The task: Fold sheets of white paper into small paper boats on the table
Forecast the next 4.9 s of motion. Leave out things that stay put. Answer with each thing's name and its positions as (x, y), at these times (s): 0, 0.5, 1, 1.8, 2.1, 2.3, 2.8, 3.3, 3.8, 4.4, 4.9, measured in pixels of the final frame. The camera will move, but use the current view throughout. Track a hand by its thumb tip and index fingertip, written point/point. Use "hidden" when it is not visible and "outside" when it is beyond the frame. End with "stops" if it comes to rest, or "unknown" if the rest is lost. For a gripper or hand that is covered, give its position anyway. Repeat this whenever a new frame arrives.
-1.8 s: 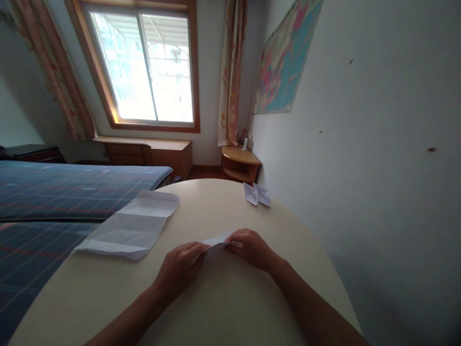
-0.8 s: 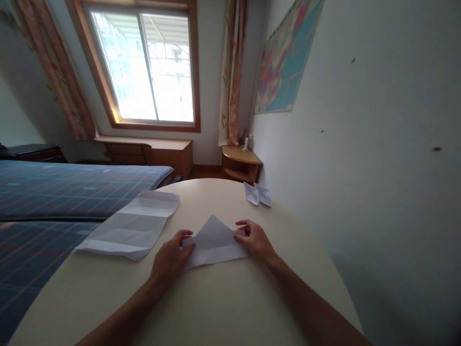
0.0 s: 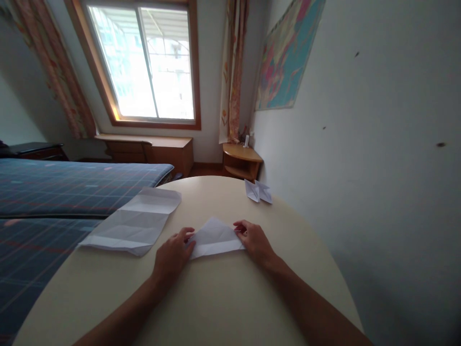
left hand: (191, 241)/(193, 232) (192, 241)/(195, 235) (191, 241)/(196, 236) (205, 255)/(202, 245) (202, 250)/(199, 248) (202, 246)/(197, 251) (202, 248)/(197, 254) (194, 253)/(202, 250) (190, 249)/(198, 247) (195, 243)/(195, 245) (190, 243)/(201, 232)
right hand: (238, 232)/(232, 226) (240, 235)/(230, 231) (216, 259)/(229, 234) (225, 255)/(227, 231) (226, 253)/(228, 231) (231, 248)/(229, 239) (235, 247)/(232, 242) (235, 248)/(228, 239) (236, 246)/(234, 244) (240, 236)/(236, 231) (240, 233)/(235, 227)

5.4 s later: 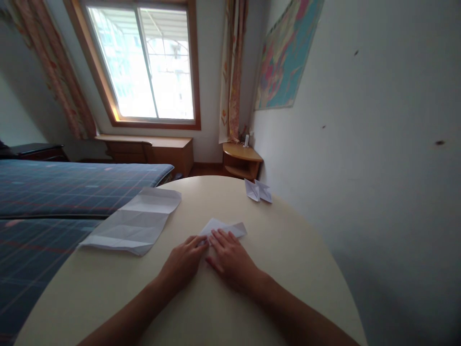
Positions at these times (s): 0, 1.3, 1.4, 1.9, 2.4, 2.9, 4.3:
white paper folded into a pointed shape: (218, 229) (214, 252) (215, 253) (214, 254) (214, 254) (218, 260) (210, 265)
left hand: (197, 251)/(211, 244) (207, 259)/(212, 248) (207, 262)/(212, 247) (208, 266)/(212, 245) (211, 265)/(213, 236) (214, 281)/(220, 254) (204, 246)/(209, 234)
right hand: (209, 255)/(209, 236) (230, 247)/(221, 239) (231, 246)/(222, 238) (228, 250)/(225, 241) (224, 247)/(227, 244) (233, 239)/(227, 231) (221, 247)/(211, 246)

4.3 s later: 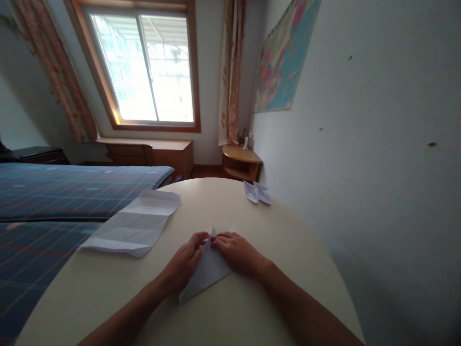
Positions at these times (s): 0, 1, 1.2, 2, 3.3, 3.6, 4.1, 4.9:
white paper folded into a pointed shape: (209, 267) (216, 274) (215, 268) (205, 268) (206, 262) (206, 262) (209, 269) (206, 251)
left hand: (203, 248)/(208, 236) (211, 267)/(219, 248) (216, 272)/(219, 246) (192, 250)/(207, 239) (209, 268)/(219, 251) (208, 269)/(217, 249) (207, 266)/(213, 260) (181, 242)/(186, 233)
right hand: (219, 249)/(210, 248) (227, 254)/(214, 241) (227, 255)/(215, 242) (221, 251)/(219, 246) (223, 253)/(213, 229) (222, 249)/(213, 234) (225, 247)/(217, 251) (231, 248)/(229, 247)

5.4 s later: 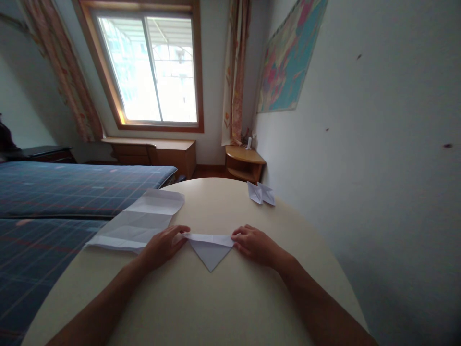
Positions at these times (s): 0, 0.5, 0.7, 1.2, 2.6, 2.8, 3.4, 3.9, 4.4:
white paper folded into a pointed shape: (210, 250) (212, 251) (212, 251) (213, 253) (214, 227) (213, 222) (216, 221) stops
left hand: (184, 238)/(188, 232) (188, 241)/(190, 240) (186, 240)/(192, 235) (186, 251)/(189, 249) (193, 232)/(193, 232) (193, 228)/(191, 229) (196, 229)/(192, 230) (199, 237)/(197, 230) (202, 238)/(201, 228)
right hand: (237, 245)/(232, 245) (234, 247)/(228, 241) (234, 246)/(228, 241) (231, 253)/(228, 242) (237, 227)/(238, 231) (237, 222)/(239, 226) (237, 220)/(239, 225) (240, 219)/(243, 222) (241, 219)/(244, 220)

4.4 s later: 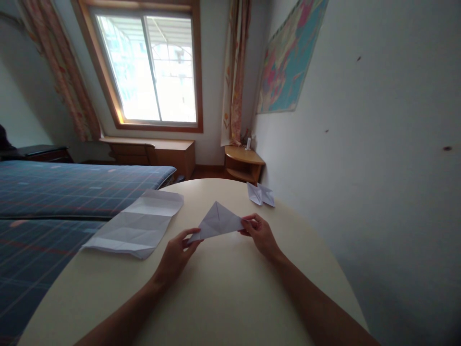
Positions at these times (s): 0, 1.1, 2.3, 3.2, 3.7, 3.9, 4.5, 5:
white paper folded into a pointed shape: (218, 222) (222, 216) (222, 221) (221, 221) (222, 220) (224, 220) (229, 227) (235, 231)
left hand: (201, 240)/(200, 230) (202, 221)/(205, 217) (200, 226)/(203, 220) (226, 232)/(228, 233) (219, 228)/(220, 228) (218, 229)/(219, 229) (224, 244)/(225, 227) (233, 241)/(231, 236)
right hand: (241, 220)/(243, 222) (240, 221)/(237, 215) (241, 222)/(237, 214) (226, 237)/(219, 228) (232, 231)/(231, 213) (235, 224)/(238, 211) (238, 225)/(238, 218) (241, 231)/(240, 220)

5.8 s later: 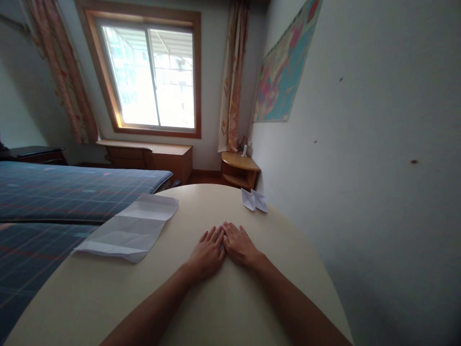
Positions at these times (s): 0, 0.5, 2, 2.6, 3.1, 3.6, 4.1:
white paper folded into a pointed shape: (223, 237) (223, 240) (216, 245) (217, 250) (217, 253) (210, 251) (208, 250)
left hand: (226, 248)/(226, 231) (225, 247)/(224, 230) (210, 256)/(217, 250) (207, 245)/(209, 249) (205, 243)/(210, 237) (205, 245)/(212, 246) (195, 246)/(207, 237)
right hand: (224, 236)/(222, 226) (222, 239)/(223, 227) (213, 261)/(215, 239) (226, 247)/(218, 247) (226, 239)/(220, 235) (210, 254)/(209, 237) (206, 263)/(210, 237)

